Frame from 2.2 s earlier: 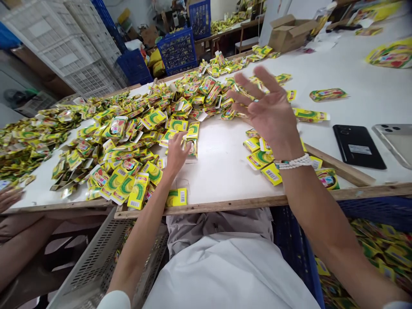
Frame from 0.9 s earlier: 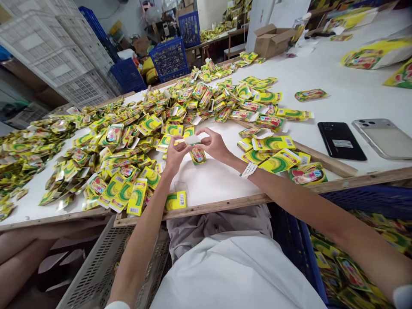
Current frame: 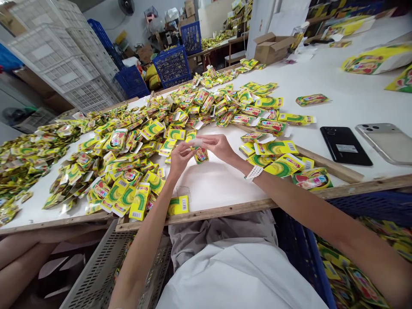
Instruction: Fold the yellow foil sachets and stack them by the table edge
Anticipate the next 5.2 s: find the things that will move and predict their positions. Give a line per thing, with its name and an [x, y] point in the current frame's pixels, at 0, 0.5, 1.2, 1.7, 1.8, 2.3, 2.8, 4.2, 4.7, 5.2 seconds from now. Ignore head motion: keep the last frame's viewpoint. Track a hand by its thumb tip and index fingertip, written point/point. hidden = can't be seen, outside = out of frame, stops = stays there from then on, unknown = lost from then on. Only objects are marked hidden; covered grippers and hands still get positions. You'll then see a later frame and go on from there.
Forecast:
yellow foil sachet: [200, 152] [203, 152] [203, 152] [203, 153] [203, 154] [200, 152] [208, 126] hidden hidden hidden
yellow foil sachet: [169, 160] [169, 160] [169, 160] [169, 160] [169, 160] [169, 160] [176, 151] [198, 150] [203, 152] [202, 154]
left hand: [199, 150]/[194, 148] [203, 152]/[192, 144] [198, 146]/[197, 149] [199, 148]/[199, 151] [199, 149]/[200, 151] [197, 149]/[196, 148] [182, 148]/[182, 140] [198, 151]/[188, 140] [202, 154]/[193, 144] [199, 157]/[195, 148]
right hand: [199, 145]/[194, 136] [196, 142]/[198, 142] [201, 147]/[195, 145] [205, 150]/[195, 148] [204, 150]/[195, 148] [202, 148]/[197, 145] [216, 123]/[220, 124] [200, 148]/[199, 134] [200, 154]/[196, 145] [202, 154]/[202, 141]

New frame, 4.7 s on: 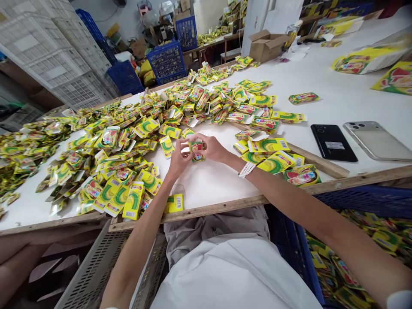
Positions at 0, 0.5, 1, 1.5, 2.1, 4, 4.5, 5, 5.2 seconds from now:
yellow foil sachet: [167, 146] [167, 146] [167, 146] [167, 146] [167, 146] [163, 146] [168, 146] [188, 145] [198, 150]
left hand: [197, 152]/[188, 142] [193, 154]/[189, 146] [193, 152]/[188, 145] [199, 151]/[192, 152] [198, 149]/[186, 142] [173, 148]/[172, 143] [177, 151]/[175, 150] [185, 149]/[181, 146] [189, 151]/[184, 147]
right hand: [195, 151]/[191, 142] [196, 152]/[196, 138] [197, 148]/[198, 146] [196, 130]/[193, 129] [189, 141]/[195, 143] unknown

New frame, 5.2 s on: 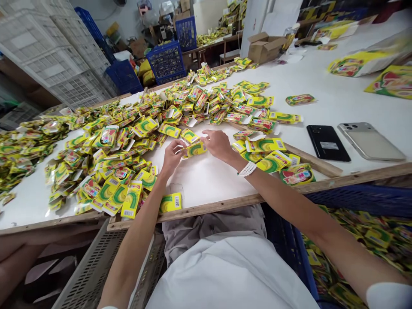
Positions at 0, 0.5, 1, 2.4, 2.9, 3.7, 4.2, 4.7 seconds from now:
yellow foil sachet: [195, 149] [184, 160] [193, 148] [193, 151] [189, 154] [189, 157] [189, 155] [192, 154]
left hand: [187, 150]/[182, 147] [182, 146]/[176, 141] [192, 148]/[184, 142] [190, 147]/[188, 141] [193, 149]/[188, 145] [190, 146]/[192, 146] [190, 149]/[191, 149] [189, 148]/[190, 149]
right hand: [199, 139]/[199, 133] [183, 151]/[185, 143] [189, 144]/[197, 137] unknown

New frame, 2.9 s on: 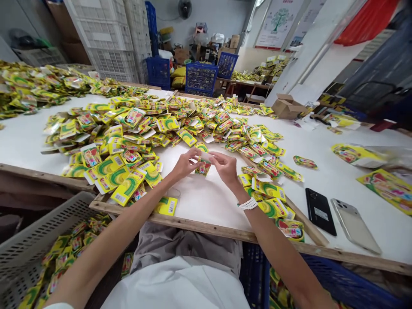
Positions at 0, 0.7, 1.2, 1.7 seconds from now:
right hand: [209, 158]/[206, 152] [208, 160]/[207, 159] [208, 161]/[208, 165] [205, 166]/[208, 166]

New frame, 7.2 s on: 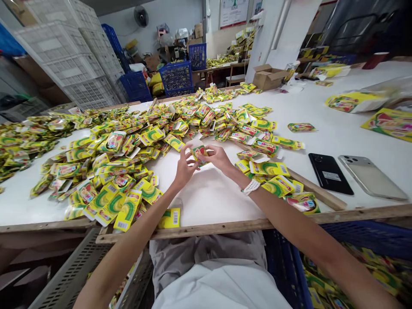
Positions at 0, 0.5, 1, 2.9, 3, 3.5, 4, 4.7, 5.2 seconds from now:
yellow foil sachet: [199, 154] [196, 162] [196, 164] [199, 166] [199, 167] [199, 167] [200, 166] [199, 165] [198, 160]
left hand: [205, 160]/[192, 145] [197, 168]/[195, 155] [198, 160]/[188, 151] [197, 161]/[196, 164] [198, 162]/[195, 165] [195, 162]/[193, 163] [194, 162]/[194, 162] [198, 164]/[193, 159] [205, 168]/[197, 159]
right hand: [196, 158]/[199, 151] [199, 158]/[199, 153] [199, 156]/[196, 156] [202, 162]/[199, 163] [202, 161]/[201, 164] [201, 160]/[196, 162] [200, 163]/[195, 159] stops

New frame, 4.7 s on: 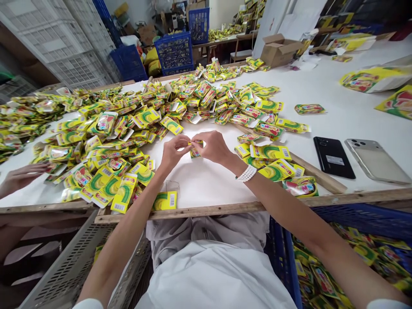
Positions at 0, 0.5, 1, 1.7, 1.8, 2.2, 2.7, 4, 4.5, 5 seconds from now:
left hand: [195, 147]/[190, 142] [202, 151]/[195, 142] [197, 154]/[196, 137] [195, 155]/[194, 139] [194, 154]/[193, 138] [196, 154]/[196, 136] [198, 155]/[197, 138] [196, 151]/[191, 137] [194, 144]/[193, 144] [193, 145]/[192, 144]
right hand: [193, 143]/[191, 145] [191, 141]/[192, 142] [195, 138]/[193, 142] [196, 140]/[193, 144] [196, 140]/[193, 144] [198, 138]/[194, 136] [198, 139]/[198, 138] [190, 146]/[190, 138] [198, 145]/[197, 142] [198, 145]/[198, 143]

